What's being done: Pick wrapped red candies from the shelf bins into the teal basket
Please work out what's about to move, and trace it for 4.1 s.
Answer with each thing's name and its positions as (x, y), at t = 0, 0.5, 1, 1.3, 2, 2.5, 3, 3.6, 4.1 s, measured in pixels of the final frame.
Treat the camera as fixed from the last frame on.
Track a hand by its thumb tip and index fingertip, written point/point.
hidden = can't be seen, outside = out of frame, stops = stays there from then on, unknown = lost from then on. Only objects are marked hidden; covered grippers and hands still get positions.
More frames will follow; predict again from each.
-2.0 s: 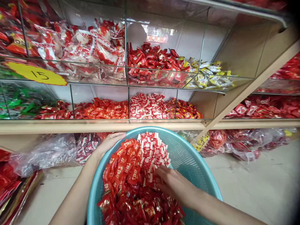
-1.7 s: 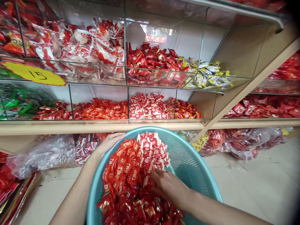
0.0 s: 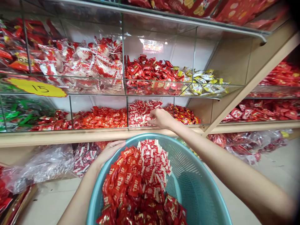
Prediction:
teal plastic basket: (157, 190) (157, 192) (157, 192) (158, 188) (155, 184) (156, 184) (157, 185) stops
red and white wrapped candy: (150, 118) (153, 178) (147, 178) hidden hidden hidden hidden hidden hidden
red and white wrapped candy: hidden hidden hidden hidden hidden (141, 122) (139, 123) (144, 152) (144, 168)
right hand: (149, 123)/(151, 121) (160, 187)/(157, 187) (149, 186)/(150, 184) (148, 133)/(149, 134) (138, 124)/(143, 125) (141, 122)/(142, 126) (141, 126)/(140, 126) (147, 155)/(145, 154) (145, 175)/(148, 177)

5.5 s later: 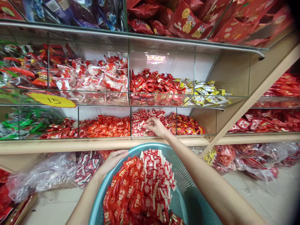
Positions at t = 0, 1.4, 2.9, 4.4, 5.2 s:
teal plastic basket: (160, 196) (160, 201) (158, 184) (161, 193) (160, 198)
red and white wrapped candy: (147, 124) (153, 178) hidden hidden hidden
red and white wrapped candy: hidden hidden hidden (157, 125) (150, 169)
right hand: (144, 127)/(148, 124) (155, 184)/(156, 186) (140, 115)/(143, 109) (157, 131)/(153, 128) (155, 180)/(154, 177)

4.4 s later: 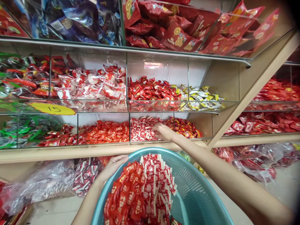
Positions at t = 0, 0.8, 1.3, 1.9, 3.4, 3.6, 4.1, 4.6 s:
teal plastic basket: (161, 199) (160, 204) (162, 203) (162, 206) (163, 209) (163, 208) (162, 204) (162, 207)
red and white wrapped candy: (155, 129) (150, 175) hidden hidden hidden hidden hidden hidden
red and white wrapped candy: hidden hidden hidden (145, 132) (149, 172) hidden hidden hidden
right hand: (155, 135)/(152, 132) (155, 185)/(154, 182) (146, 148)/(149, 147) (144, 135)/(146, 132) (151, 179)/(152, 175) (149, 159)/(150, 157) (148, 137)/(144, 135) (150, 142)/(148, 137)

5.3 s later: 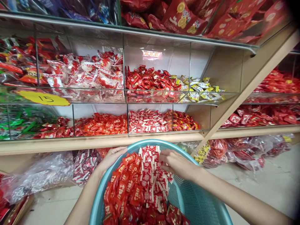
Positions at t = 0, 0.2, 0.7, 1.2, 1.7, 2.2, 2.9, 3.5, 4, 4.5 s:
teal plastic basket: (159, 194) (159, 193) (160, 193) (159, 193) (158, 197) (158, 199) (157, 199) (158, 198) (160, 202) (169, 209)
red and white wrapped candy: hidden hidden hidden (154, 124) (159, 124) (167, 183) (160, 183) (163, 184) hidden hidden
left hand: (127, 150)/(131, 148) (127, 150)/(131, 148) (127, 150)/(131, 148) (127, 150)/(131, 148) (127, 150)/(130, 148) (128, 150)/(131, 148) (127, 150)/(130, 147) (128, 150)/(131, 147) (131, 150)/(134, 147) (131, 155)/(131, 153)
right hand: (162, 166)/(164, 166) (161, 166)/(163, 164) (157, 146)/(160, 145) (155, 129)/(153, 128) (160, 127)/(159, 124) (174, 187)/(170, 187) (167, 185)/(164, 189) (173, 187)/(169, 187) unknown

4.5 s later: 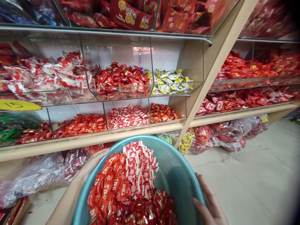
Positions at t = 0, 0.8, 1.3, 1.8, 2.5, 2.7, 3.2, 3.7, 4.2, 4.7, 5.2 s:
teal plastic basket: (142, 191) (170, 194) (169, 179) (165, 178) (159, 168) (159, 168) (159, 172) (162, 176) (158, 169) (159, 173) (159, 175)
red and gold wrapped candy: hidden hidden hidden hidden hidden (164, 114) (169, 112) (159, 156) (156, 158) stops
red and gold wrapped candy: hidden hidden hidden hidden hidden hidden hidden hidden hidden (156, 114) (158, 146)
left hand: (110, 150)/(112, 149) (108, 178)/(108, 174) unknown
right hand: (196, 196)/(198, 175) (200, 158)/(192, 145) (186, 142)/(177, 133) (182, 140)/(174, 133) (173, 120)/(174, 122) (164, 119)/(164, 116) (169, 117)/(169, 114) (163, 160)/(160, 155) (156, 121)/(157, 122) (156, 119)/(156, 116) (159, 151)/(158, 147)

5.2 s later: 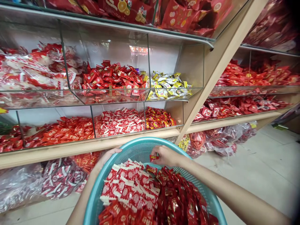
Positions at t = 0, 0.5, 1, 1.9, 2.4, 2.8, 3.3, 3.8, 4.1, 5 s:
red and gold wrapped candy: (154, 157) (152, 167) stops
red and gold wrapped candy: hidden hidden (166, 119) (148, 161) (146, 163) stops
red and gold wrapped candy: hidden hidden hidden hidden hidden (156, 124) (155, 124) (161, 143) (157, 163) (157, 167)
right hand: (155, 163)/(153, 157) (151, 145)/(154, 145) (165, 125)/(166, 122) (149, 165)/(147, 157) (148, 144)/(150, 146) (155, 126)/(157, 125) (153, 124)/(156, 124) (162, 143)/(160, 140) (158, 166)/(157, 164) (160, 131)/(163, 135)

